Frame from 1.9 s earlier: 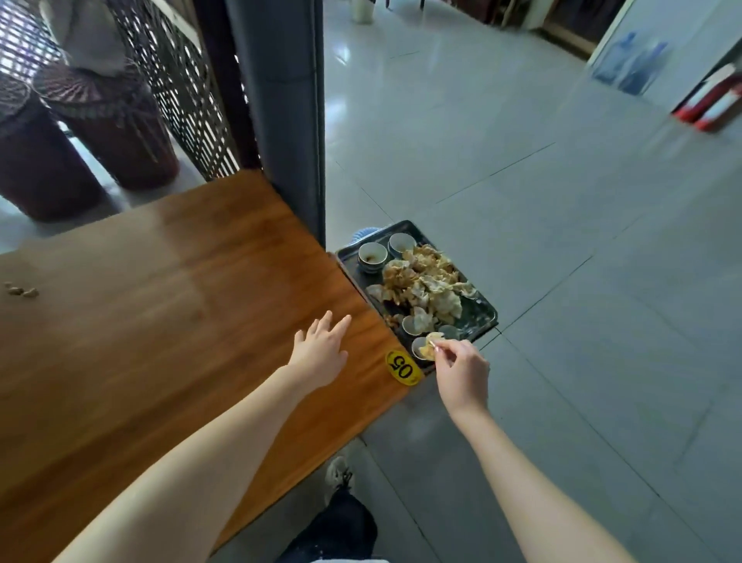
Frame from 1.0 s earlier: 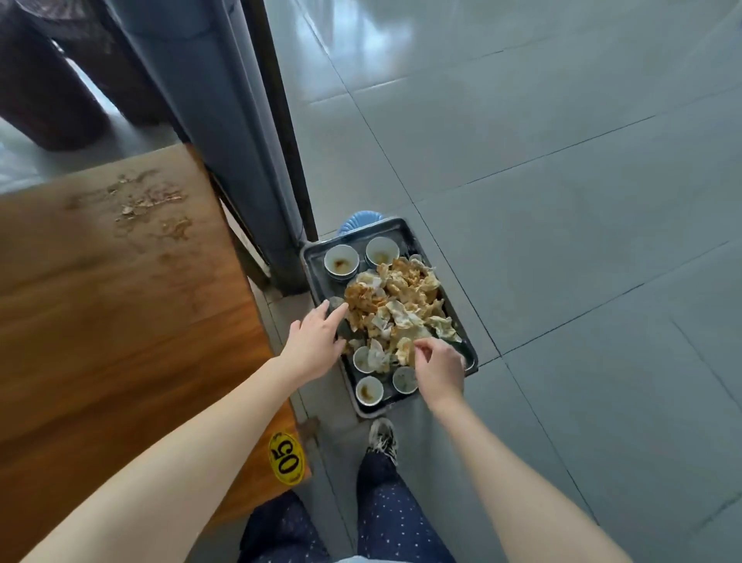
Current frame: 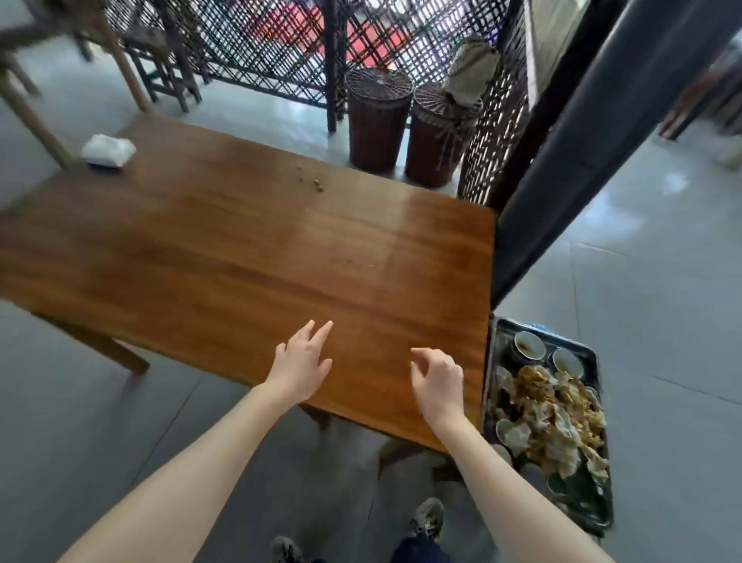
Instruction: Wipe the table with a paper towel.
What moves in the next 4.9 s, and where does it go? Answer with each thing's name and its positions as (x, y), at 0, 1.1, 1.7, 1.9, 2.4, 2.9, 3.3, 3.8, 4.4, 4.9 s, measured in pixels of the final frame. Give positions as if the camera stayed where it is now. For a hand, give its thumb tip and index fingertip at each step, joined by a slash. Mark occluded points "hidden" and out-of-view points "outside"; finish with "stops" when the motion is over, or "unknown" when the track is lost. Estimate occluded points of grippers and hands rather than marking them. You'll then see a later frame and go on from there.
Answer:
white paper towel sheet: hidden hidden hidden hidden hidden (93, 137) (83, 127) (74, 104) (119, 163) (201, 228)
left hand: (332, 353)/(328, 315) outside outside outside (46, 158)/(53, 143) (88, 157)/(94, 138) (95, 160)/(103, 139) (91, 159)/(100, 138) (88, 166)/(100, 134) (132, 211)/(148, 183)
right hand: (415, 363)/(412, 350) (93, 239)/(94, 226) (97, 174)/(101, 166) (81, 154)/(86, 146) (78, 130)/(88, 125) (95, 135)/(101, 137) (88, 122)/(90, 124) (82, 103)/(83, 100) (136, 156)/(142, 154) (226, 221)/(225, 221)

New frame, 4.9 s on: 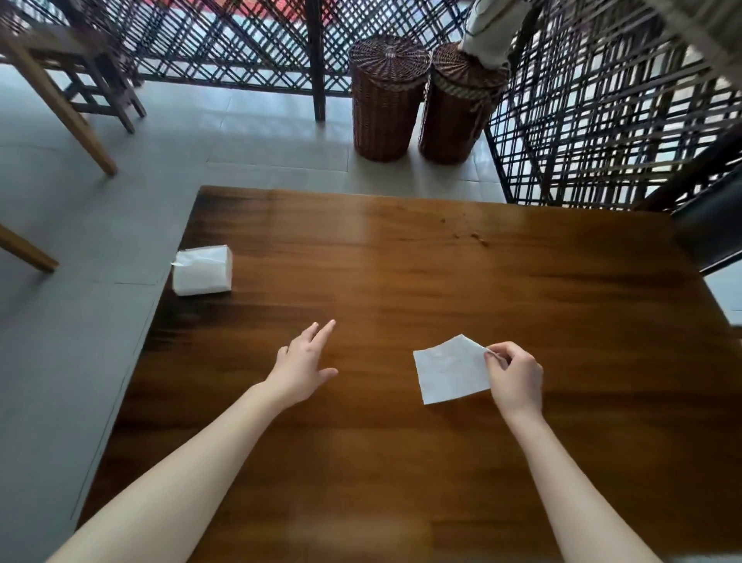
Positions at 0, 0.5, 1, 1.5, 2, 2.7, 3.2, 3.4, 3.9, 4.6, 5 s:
white paper towel sheet: (452, 369) (442, 372) (437, 374) (425, 467) (531, 484) (560, 473) (475, 420) (526, 384) (428, 358) (413, 314) (375, 345)
left hand: (335, 368)/(331, 317) (373, 387)/(363, 336) (372, 401)/(360, 360) (360, 450)/(350, 408) (373, 482)/(365, 436) (383, 482)/(380, 434) (383, 422)/(375, 384) (384, 402)/(373, 367) (346, 379)/(332, 347) (329, 354)/(320, 325) (353, 354)/(346, 325)
right hand: (490, 352)/(486, 352) (448, 376)/(440, 367) (438, 375)/(436, 372) (431, 497)/(428, 481) (545, 487)/(539, 480) (570, 485)/(563, 477) (484, 422)/(474, 412) (530, 391)/(529, 383) (432, 365)/(425, 362) (421, 320)/(415, 318) (387, 347)/(379, 342)

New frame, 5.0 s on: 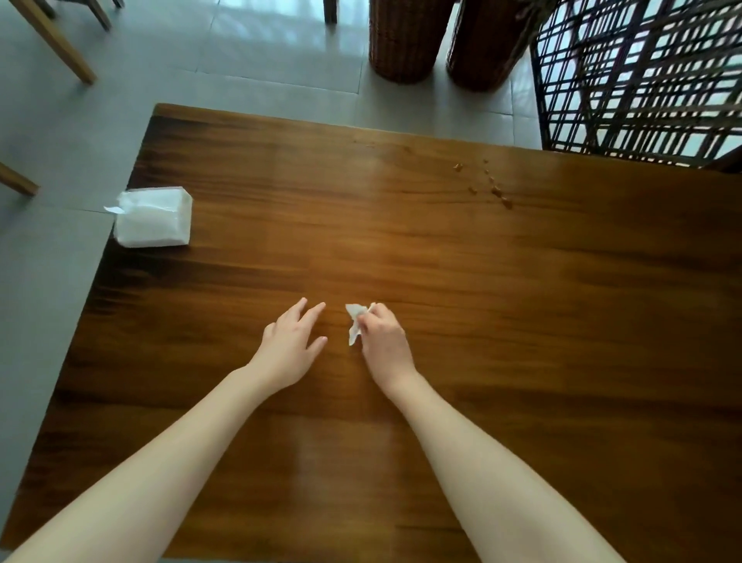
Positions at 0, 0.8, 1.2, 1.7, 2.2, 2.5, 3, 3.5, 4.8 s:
white paper towel sheet: (356, 320) (441, 437) (554, 424) (566, 486) (465, 508) (549, 404) (531, 327) (465, 274) (438, 187)
left hand: (326, 332)/(322, 296) (412, 403)/(397, 362) (427, 458)/(413, 412) (425, 504)/(417, 450) (408, 489)/(405, 437) (410, 429)/(404, 381) (422, 329)/(415, 288) (409, 281)/(402, 241) (367, 256)/(372, 205)
right hand: (369, 325)/(360, 318) (451, 447)/(440, 429) (562, 433)/(551, 427) (574, 495)/(563, 491) (477, 510)/(467, 507) (556, 412)/(549, 405) (542, 337)/(533, 334) (475, 273)/(467, 275) (453, 194)/(440, 190)

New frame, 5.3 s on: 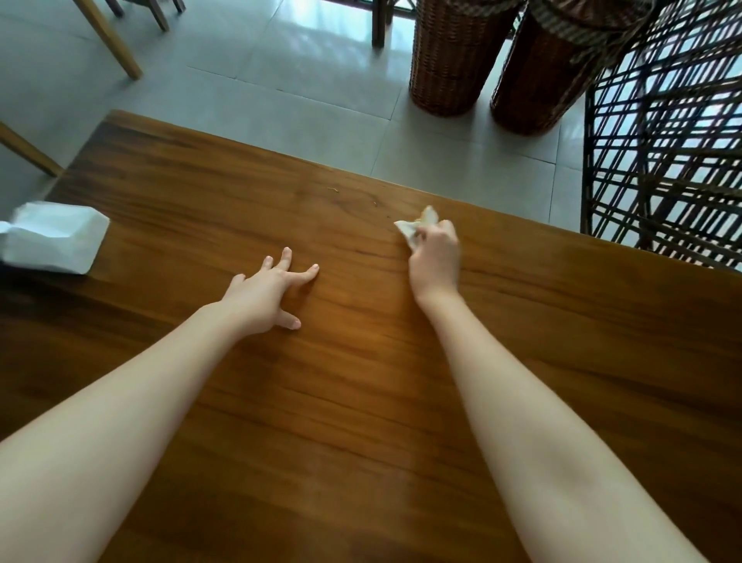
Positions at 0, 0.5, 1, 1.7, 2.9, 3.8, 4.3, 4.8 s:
white paper towel sheet: (417, 228) (447, 211) (394, 190) (358, 176) (363, 258) (670, 548) outside outside
left hand: (295, 323)/(317, 260) (298, 323)/(320, 262) (223, 290)/(243, 236) (224, 288)/(246, 234) (226, 318)/(241, 273) outside/(477, 511) outside outside
right hand: (427, 236)/(425, 218) (446, 209)/(451, 207) (399, 195)/(399, 194) (352, 173)/(357, 179) (370, 267)/(369, 262) outside/(677, 549) outside outside

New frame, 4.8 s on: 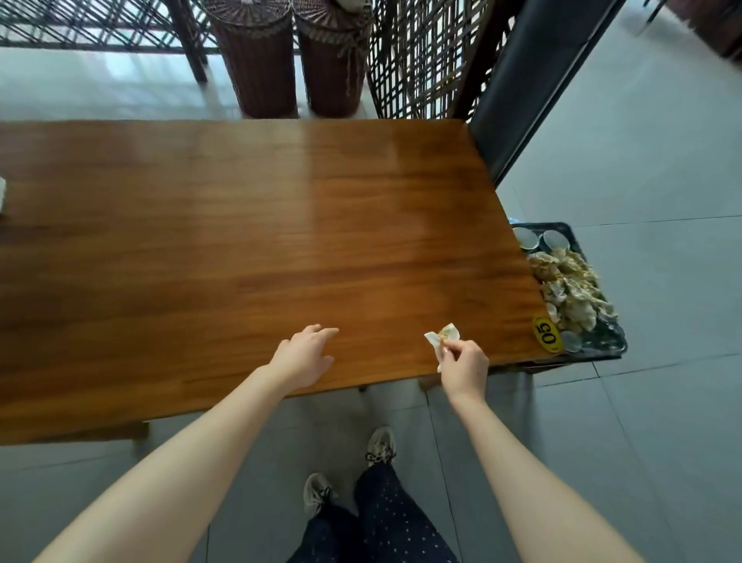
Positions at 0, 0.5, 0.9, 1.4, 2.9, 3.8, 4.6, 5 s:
white paper towel sheet: (442, 340) (444, 335) (485, 325) (455, 324) (449, 287) (401, 286) (395, 262) (478, 227)
left hand: (329, 355)/(336, 324) (372, 353)/(375, 321) (409, 348)/(405, 314) (403, 348)/(394, 315) (396, 302)/(391, 273) (374, 279)/(369, 254) (358, 264)/(354, 239) (354, 258)/(351, 234)
right hand: (447, 347)/(446, 342) (448, 338)/(445, 335) (496, 330)/(488, 325) (462, 328)/(455, 325) (460, 291)/(451, 284) (415, 288)/(403, 277) (409, 262)/(399, 254) (482, 230)/(480, 227)

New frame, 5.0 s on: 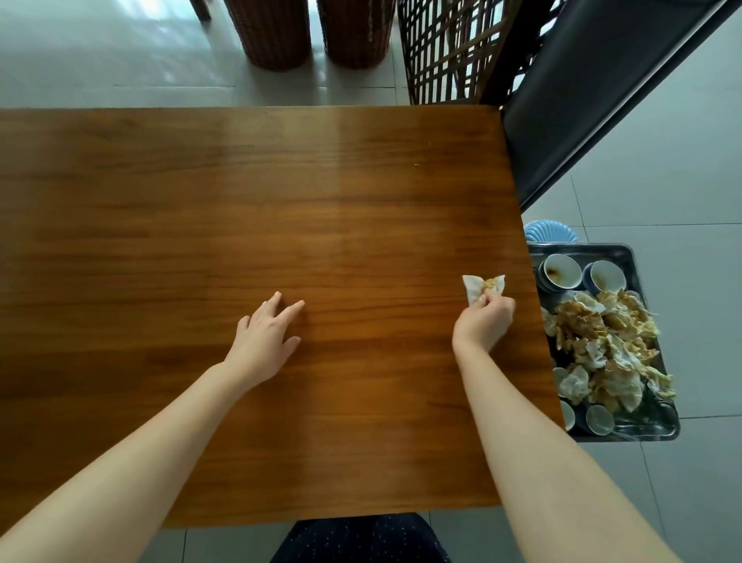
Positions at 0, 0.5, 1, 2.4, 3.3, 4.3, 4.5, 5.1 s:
white paper towel sheet: (483, 288) (333, 285) (285, 277) (499, 268) (455, 261) (426, 234) (490, 198) (426, 204)
left hand: (298, 332)/(300, 294) (270, 320)/(268, 282) (252, 317)/(249, 280) (340, 307)/(337, 271) (407, 306)/(398, 273) (376, 283)/(367, 251) (369, 272)/(363, 240) (341, 265)/(332, 233)
right hand: (488, 295)/(487, 287) (348, 290)/(339, 278) (301, 288)/(290, 278) (501, 278)/(494, 274) (465, 268)/(453, 261) (437, 243)/(426, 239) (493, 207)/(487, 204) (434, 216)/(425, 210)

